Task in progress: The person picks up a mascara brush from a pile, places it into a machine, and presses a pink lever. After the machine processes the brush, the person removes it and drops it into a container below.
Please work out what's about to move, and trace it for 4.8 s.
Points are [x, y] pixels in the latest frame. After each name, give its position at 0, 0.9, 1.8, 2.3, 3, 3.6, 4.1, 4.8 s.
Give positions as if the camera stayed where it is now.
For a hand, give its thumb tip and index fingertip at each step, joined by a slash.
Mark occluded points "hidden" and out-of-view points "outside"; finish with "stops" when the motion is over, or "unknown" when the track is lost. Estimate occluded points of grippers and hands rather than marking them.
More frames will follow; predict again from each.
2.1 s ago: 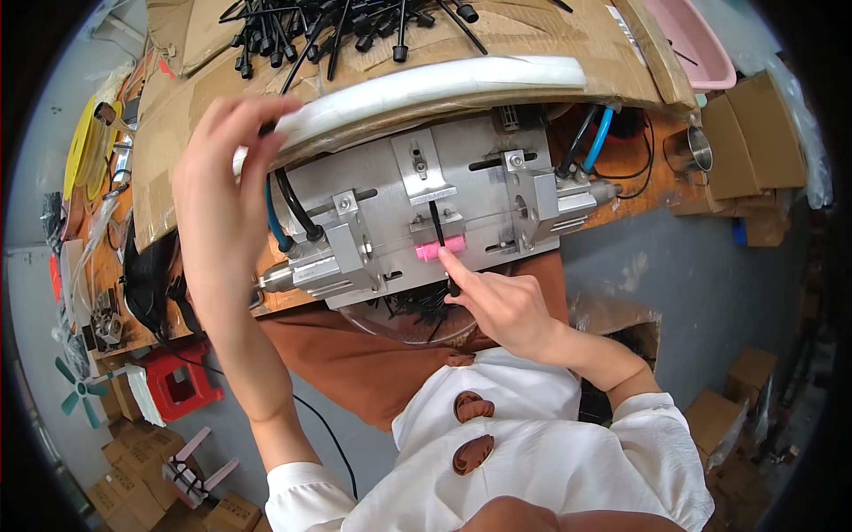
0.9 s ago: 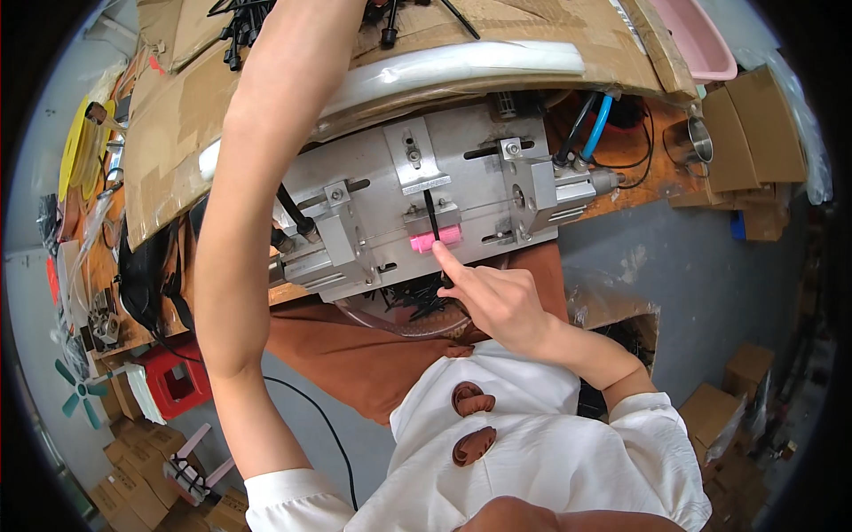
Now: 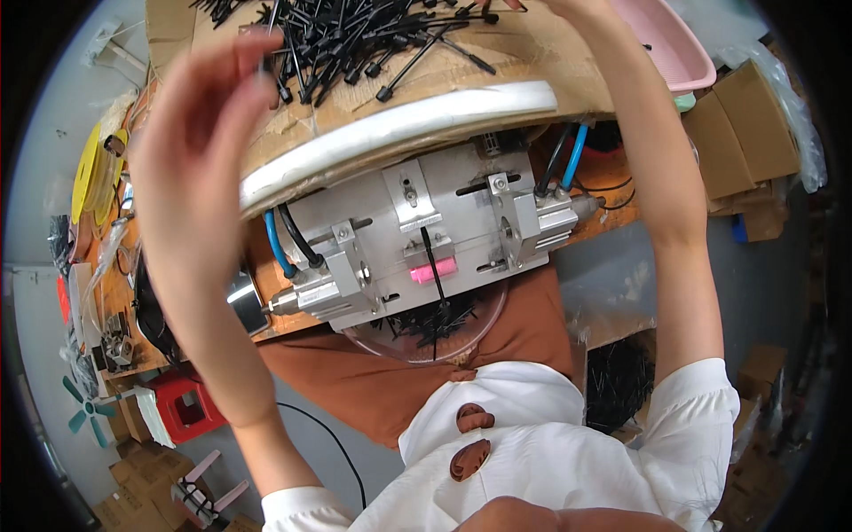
black mascara brush: [270, 29] [436, 276] hidden hidden hidden hidden hidden hidden
black mascara brush: [466, 17] [448, 263] hidden hidden hidden hidden hidden hidden
black mascara brush: hidden hidden [418, 254] [416, 304] hidden hidden hidden hidden
black mascara brush: hidden hidden hidden hidden hidden hidden [335, 58] [406, 258]
bunch of black mascara brushes: hidden hidden hidden hidden [308, 64] [420, 46] [390, 48] [390, 48]
left hand: [258, 87]/[264, 40] [396, 216]/[413, 155] [438, 324]/[429, 270] [464, 427]/[478, 332] outside [382, 246]/[397, 194] [317, 82]/[316, 56] [428, 329]/[412, 274]
right hand: outside [459, 326]/[450, 281] [493, 302]/[491, 259] [520, 291]/[522, 249] [335, 56]/[302, 35] [428, 24]/[407, 12] outside outside

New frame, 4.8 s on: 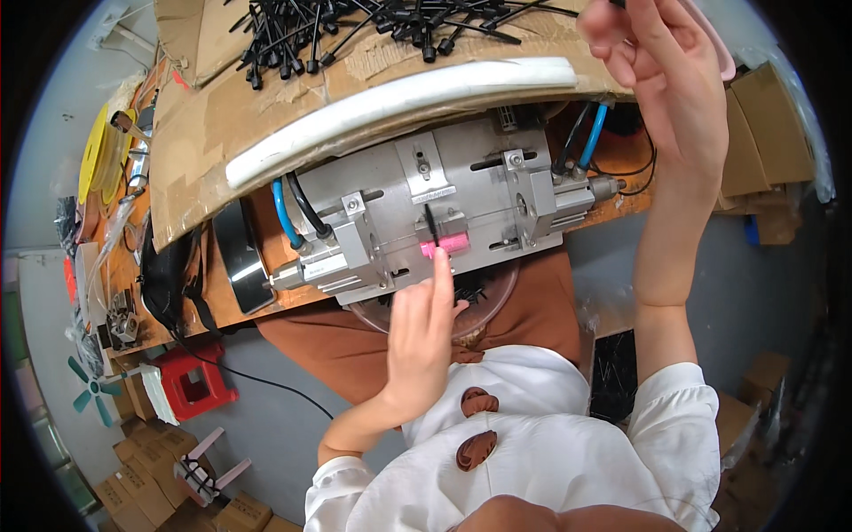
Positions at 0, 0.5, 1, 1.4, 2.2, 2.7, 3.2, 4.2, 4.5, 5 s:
black mascara brush: [616, 4] [580, 148] [446, 239] [451, 268] hidden hidden hidden hidden hidden hidden
black mascara brush: hidden hidden [367, 41] [409, 216] [461, 264] hidden hidden hidden hidden hidden
black mascara brush: hidden hidden hidden hidden [471, 238] [446, 238] [446, 243] hidden hidden hidden
black mascara brush: hidden hidden hidden hidden hidden [412, 33] [376, 195] hidden hidden hidden
black mascara brush: hidden hidden hidden hidden hidden hidden hidden [318, 60] [294, 39] [448, 227]
left hand: [447, 303]/[438, 244] [455, 296]/[452, 239] [343, 78]/[346, 64] [424, 297]/[420, 241] [411, 56]/[436, 2] [353, 50]/[376, 31] [395, 279]/[385, 218] [312, 64]/[324, 43] [293, 105]/[303, 61] [449, 305]/[454, 244]
right hand: outside [551, 244]/[564, 200] [454, 299]/[445, 251] [456, 30]/[443, 5] [481, 298]/[477, 253] [463, 298]/[450, 252] outside [462, 297]/[451, 254] [484, 246]/[454, 193] [489, 9]/outside

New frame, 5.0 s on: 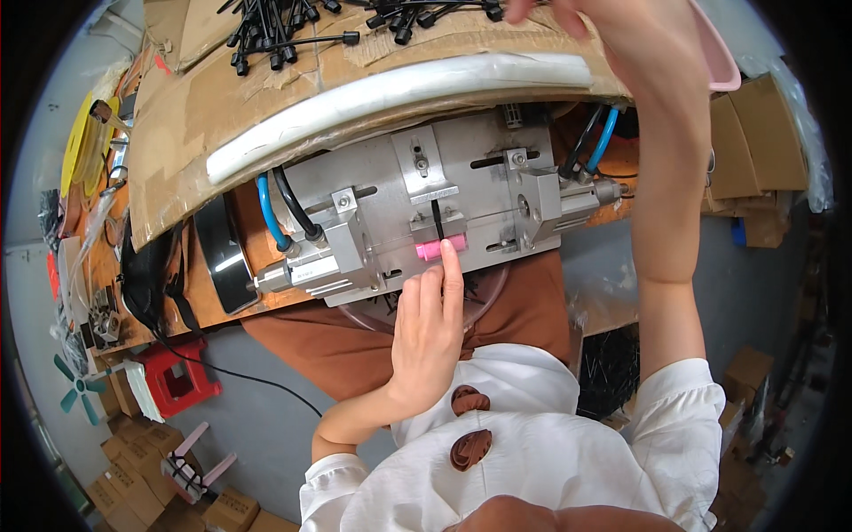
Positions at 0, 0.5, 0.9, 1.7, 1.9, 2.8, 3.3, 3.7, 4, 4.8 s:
black mascara brush: [319, 39] [321, 40] [320, 176] [454, 249] hidden hidden hidden hidden hidden hidden
black mascara brush: hidden hidden hidden [498, 223] [437, 238] hidden hidden hidden hidden hidden
black mascara brush: hidden hidden hidden hidden hidden [447, 221] [438, 222] [452, 255] hidden hidden
black mascara brush: hidden hidden hidden hidden hidden hidden [617, 137] [478, 240] [439, 235] hidden
black mascara brush: hidden hidden hidden hidden hidden hidden hidden hidden [284, 73] [431, 227]
left hand: [439, 304]/[445, 242] [347, 49]/[322, 26] [364, 261]/[368, 222] [344, 161]/[358, 104] [287, 65]/[287, 47] [448, 297]/[453, 240] [440, 302]/[443, 241] [347, 170]/[369, 108] [289, 91]/[288, 72] [434, 301]/[444, 235]
right hand: outside [461, 300]/[447, 256] [514, 186]/[492, 140] [512, 285]/[503, 244] [465, 296]/[446, 255] [609, 9]/outside [603, 223]/[616, 192] [485, 297]/[483, 253] [459, 299]/[445, 250] [628, 94]/[623, 69]

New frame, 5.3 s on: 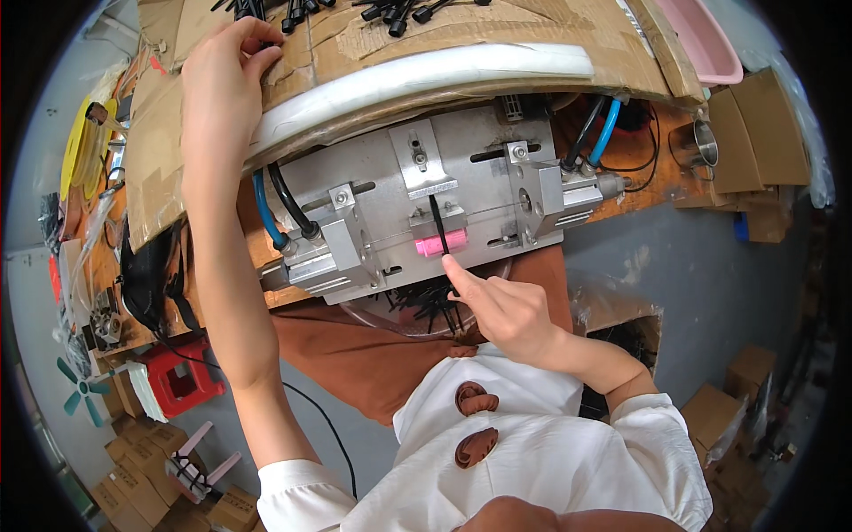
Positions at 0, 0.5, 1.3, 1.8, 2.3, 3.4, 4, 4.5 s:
black mascara brush: hidden [321, 148] [436, 221] [438, 224] [410, 230] [410, 230] hidden hidden
black mascara brush: hidden hidden [589, 169] [494, 237] [441, 227] [451, 254] hidden hidden
black mascara brush: hidden hidden hidden hidden hidden [328, 67] [443, 219] hidden
black mascara brush: hidden hidden hidden hidden hidden hidden [686, 37] [443, 243]
left hand: [267, 50]/[269, 32] [347, 251]/[325, 168] [443, 300]/[446, 242] [446, 277]/[452, 203] [340, 34]/[354, 15] [317, 166]/[334, 125] [452, 289]/[450, 236] [370, 6]/outside
right hand: [468, 292]/[453, 254] [512, 61]/[500, 32] [559, 252]/[571, 223] [491, 302]/[493, 255] [452, 295]/[441, 242] outside [687, 43]/[649, 12] [466, 296]/[455, 254]

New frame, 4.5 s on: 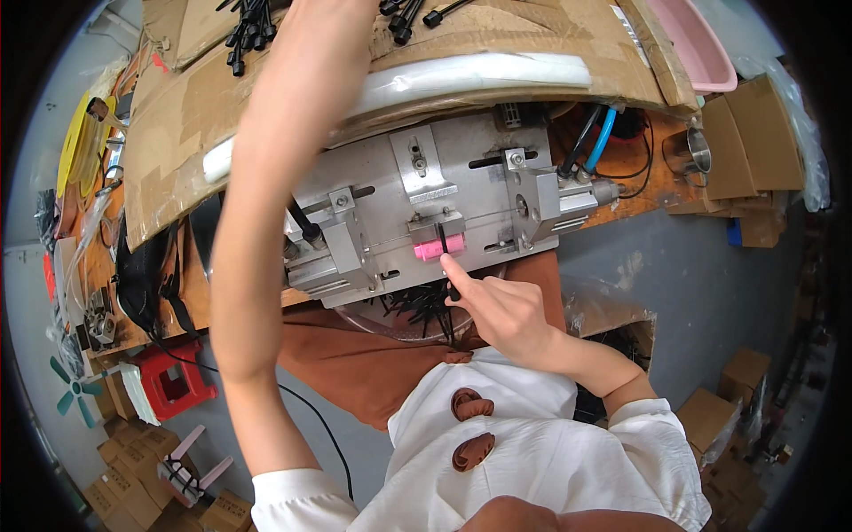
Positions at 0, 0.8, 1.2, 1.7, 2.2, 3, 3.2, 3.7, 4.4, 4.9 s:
black mascara brush: hidden [303, 80] [439, 223] [452, 250] hidden hidden hidden hidden hidden hidden
black mascara brush: hidden [429, 28] [453, 115] [477, 235] [445, 235] [449, 242] hidden hidden hidden hidden
black mascara brush: hidden hidden [413, 28] [413, 28] [414, 22] [390, 197] [438, 221] [453, 263] hidden hidden
black mascara brush: hidden hidden hidden hidden hidden hidden hidden [497, 222] [451, 264] hidden
black mascara brush: hidden hidden hidden hidden hidden [388, 21] [388, 21] [388, 21] [419, 220] [434, 223]
left hand: [383, 13]/outside [302, 156]/[309, 117] [445, 302]/[449, 246] [428, 210]/[447, 152] [392, 58]/[395, 50] [404, 290]/[399, 225] [446, 302]/[448, 248] [430, 230]/[444, 163] [423, 303]/[421, 240] [442, 290]/[444, 235]
right hand: [465, 297]/[455, 256] [457, 19]/[454, 16] unknown

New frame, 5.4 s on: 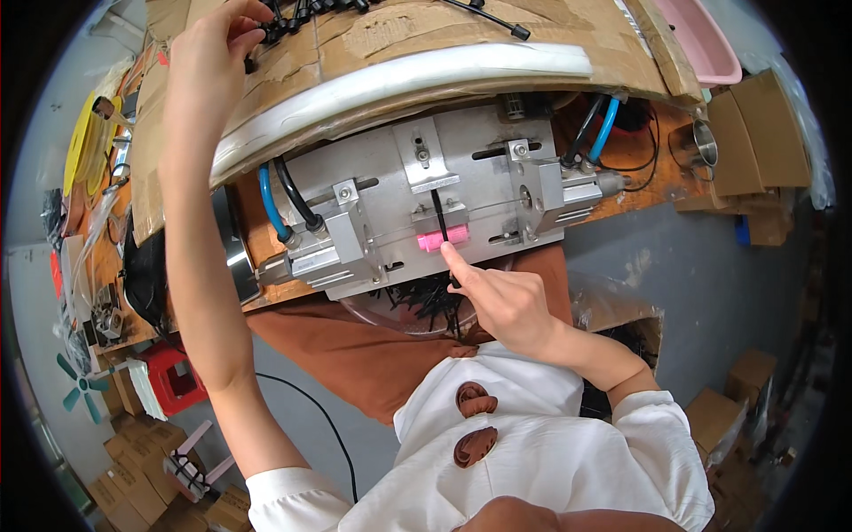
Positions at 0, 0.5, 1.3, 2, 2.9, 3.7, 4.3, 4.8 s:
black mascara brush: hidden hidden [607, 50] [444, 232] hidden hidden hidden hidden
black mascara brush: hidden hidden hidden [200, 49] [454, 240] hidden hidden hidden
black mascara brush: hidden hidden hidden hidden hidden [439, 219] [449, 248] hidden
black mascara brush: hidden hidden hidden hidden hidden hidden [471, 235] [436, 240]
black mascara brush: hidden hidden hidden hidden hidden [262, 46] [262, 46] [281, 167]
left hand: [240, 30]/[249, 18] [162, 10]/outside [439, 300]/[448, 237] [239, 99]/[232, 80] [316, 159]/[318, 101] [445, 300]/[447, 247] [290, 115]/[278, 71] [339, 249]/[304, 178]
right hand: [460, 289]/[444, 244] [505, 27]/outside [620, 148]/[613, 86] [472, 275]/[455, 223] [520, 261]/[517, 221] outside [478, 295]/[473, 251] [523, 125]/[522, 85]

